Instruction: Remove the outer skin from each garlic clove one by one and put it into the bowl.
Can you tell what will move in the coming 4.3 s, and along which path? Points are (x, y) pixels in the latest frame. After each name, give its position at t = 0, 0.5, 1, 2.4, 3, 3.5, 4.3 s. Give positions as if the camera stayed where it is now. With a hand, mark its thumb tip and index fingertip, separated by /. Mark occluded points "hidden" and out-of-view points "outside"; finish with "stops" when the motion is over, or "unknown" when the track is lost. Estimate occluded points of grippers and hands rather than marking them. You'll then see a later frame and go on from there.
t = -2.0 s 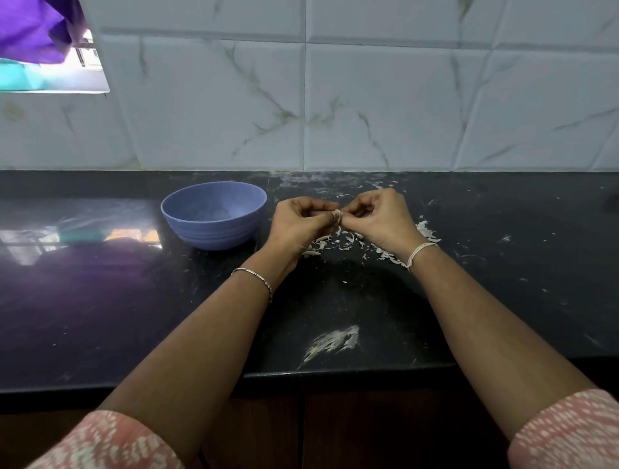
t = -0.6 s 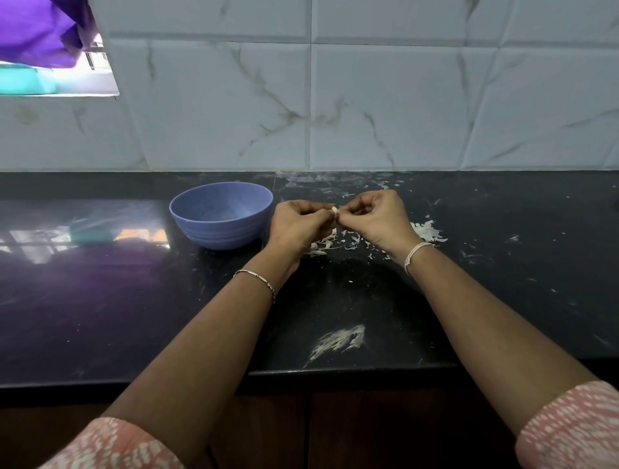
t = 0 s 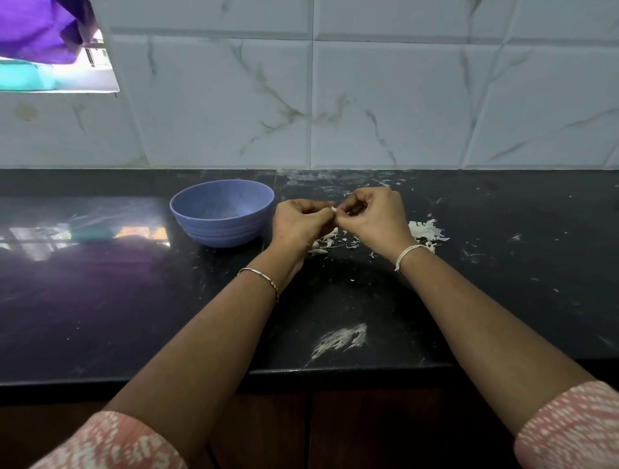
left hand: (333, 214)/(334, 209) (336, 210)/(338, 208) (338, 204)/(338, 209) (335, 212)/(333, 209) (335, 218)/(334, 211) (336, 218)/(338, 205) (340, 207)/(339, 194)
right hand: (338, 213)/(339, 214) (341, 208)/(343, 208) (344, 206)/(345, 205) (337, 208)/(339, 206) (357, 205)/(353, 204) (340, 218)/(339, 217) (367, 208)/(358, 206)

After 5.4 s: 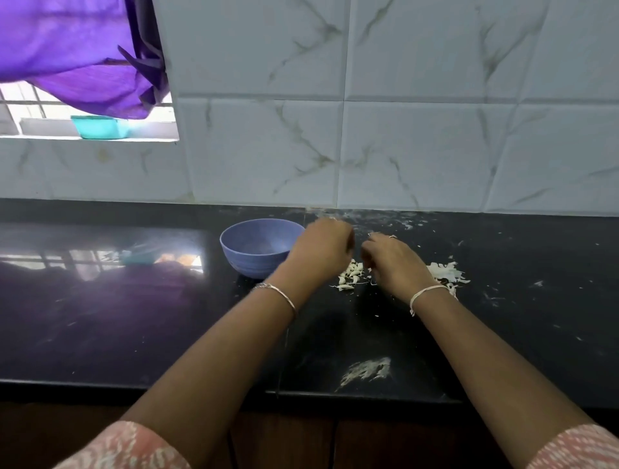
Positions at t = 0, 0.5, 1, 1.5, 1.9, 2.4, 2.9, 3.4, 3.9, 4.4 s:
left hand: (346, 244)/(346, 244) (340, 268)/(350, 265) (337, 260)/(344, 255) (323, 261)/(341, 248) (357, 278)/(352, 267) (389, 282)/(381, 272) (410, 280)/(410, 276) (335, 271)/(349, 249) (322, 265)/(340, 258) (342, 263)/(354, 249)
right hand: (375, 263)/(367, 261) (368, 270)/(369, 269) (376, 251)/(361, 252) (376, 263)/(366, 263) (383, 246)/(370, 234) (406, 221)/(409, 222) (392, 228)/(391, 225) (378, 260)/(379, 254) (372, 271)/(371, 271) (396, 258)/(382, 261)

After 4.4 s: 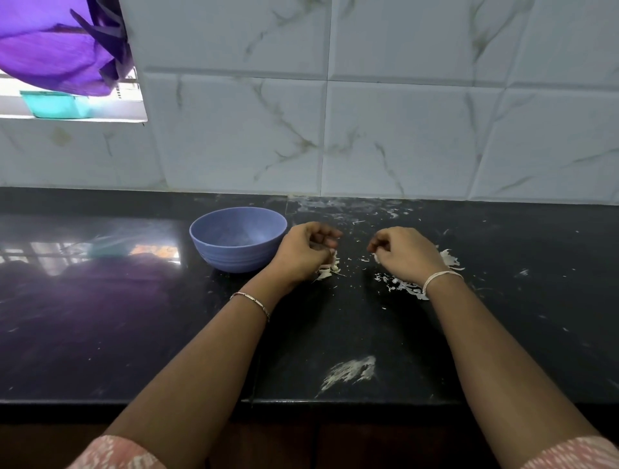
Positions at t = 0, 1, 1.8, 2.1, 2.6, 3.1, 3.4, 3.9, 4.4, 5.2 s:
left hand: (325, 254)/(338, 239) (319, 255)/(317, 253) (315, 252)/(340, 244) (341, 248)/(328, 251) (334, 237)/(329, 242) (349, 256)/(345, 245) (344, 244)/(338, 237) (335, 253)/(338, 248) (328, 248)/(334, 244) (330, 249)/(332, 239)
right hand: (382, 249)/(367, 252) (341, 259)/(334, 255) (357, 235)/(351, 235) (361, 254)/(362, 250) (356, 254)/(362, 260) (349, 257)/(352, 254) (347, 246)/(346, 240) (360, 242)/(353, 241) (365, 248)/(368, 245) (358, 256)/(357, 259)

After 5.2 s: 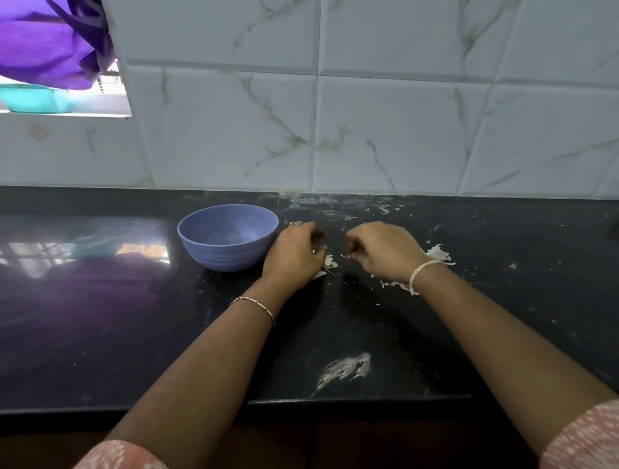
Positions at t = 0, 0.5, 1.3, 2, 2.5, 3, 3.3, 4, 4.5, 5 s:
left hand: (323, 245)/(325, 235) (343, 237)/(339, 227) (337, 238)/(337, 231) (338, 237)/(337, 231) (337, 237)/(339, 230) (337, 236)/(336, 230) (338, 237)/(336, 231) (336, 237)/(337, 236) (337, 238)/(345, 234) (342, 235)/(341, 232)
right hand: (351, 252)/(350, 255) (343, 235)/(344, 232) (338, 234)/(342, 236) (340, 235)/(342, 237) (336, 229)/(341, 237) (339, 231)/(342, 238) (339, 235)/(342, 238) (340, 229)/(341, 229) (362, 244)/(371, 236) (341, 230)/(342, 230)

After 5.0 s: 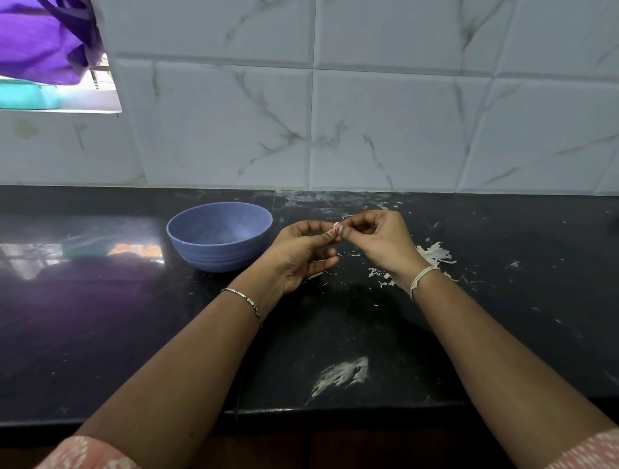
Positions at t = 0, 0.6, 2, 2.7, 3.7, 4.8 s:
right hand: (338, 228)/(338, 228) (341, 227)/(345, 227) (344, 227)/(339, 224) (350, 229)/(342, 230) (347, 234)/(342, 231) (369, 226)/(364, 224)

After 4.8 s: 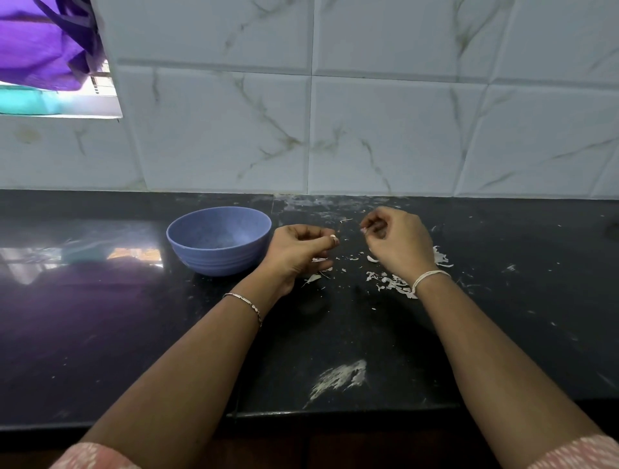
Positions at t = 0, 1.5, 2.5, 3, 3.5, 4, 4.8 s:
left hand: (338, 242)/(335, 238) (338, 244)/(337, 240) (335, 236)/(338, 232) (331, 232)/(333, 231) (333, 231)/(335, 228) (325, 231)/(330, 236) (335, 233)/(335, 236)
right hand: (367, 231)/(362, 228) (337, 243)/(341, 240) (337, 237)/(341, 230) (336, 234)/(338, 229) (337, 232)/(341, 231) (350, 226)/(352, 228) (337, 237)/(340, 235)

